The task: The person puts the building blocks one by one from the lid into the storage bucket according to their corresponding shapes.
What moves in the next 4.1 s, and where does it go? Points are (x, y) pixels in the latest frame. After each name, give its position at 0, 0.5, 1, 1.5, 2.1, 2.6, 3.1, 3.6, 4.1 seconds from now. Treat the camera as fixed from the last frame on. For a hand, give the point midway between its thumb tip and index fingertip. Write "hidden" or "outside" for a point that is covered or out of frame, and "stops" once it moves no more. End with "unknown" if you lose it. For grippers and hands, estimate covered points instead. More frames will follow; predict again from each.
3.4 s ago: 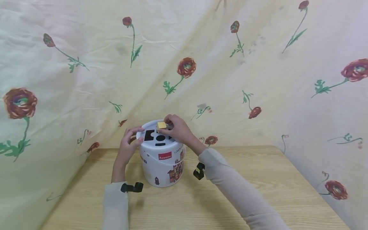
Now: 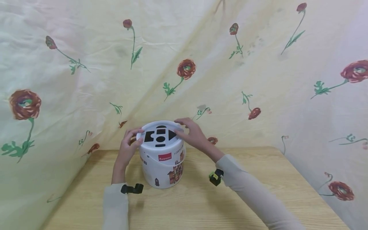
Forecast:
green wooden block: hidden (213, 176) (213, 176) (213, 176) (213, 176) (212, 175) (210, 175) (202, 164) (191, 148)
right hand: (181, 126) (201, 139) (211, 159) (219, 172) (219, 177) (218, 177) (215, 177) (206, 166) (194, 150)

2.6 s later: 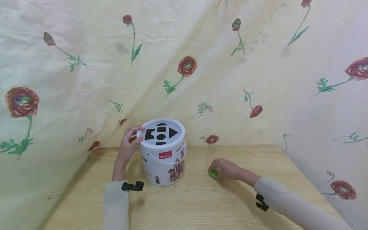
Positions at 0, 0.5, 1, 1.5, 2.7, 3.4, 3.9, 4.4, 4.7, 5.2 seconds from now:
green wooden block: (213, 174) (210, 174) (202, 163) (191, 146) (161, 136) (161, 135) (160, 135) (160, 136) (158, 140) (158, 141)
right hand: (218, 175) (215, 175) (207, 165) (195, 148) (165, 137) (165, 136) (164, 137) (163, 137) (163, 140) (164, 140)

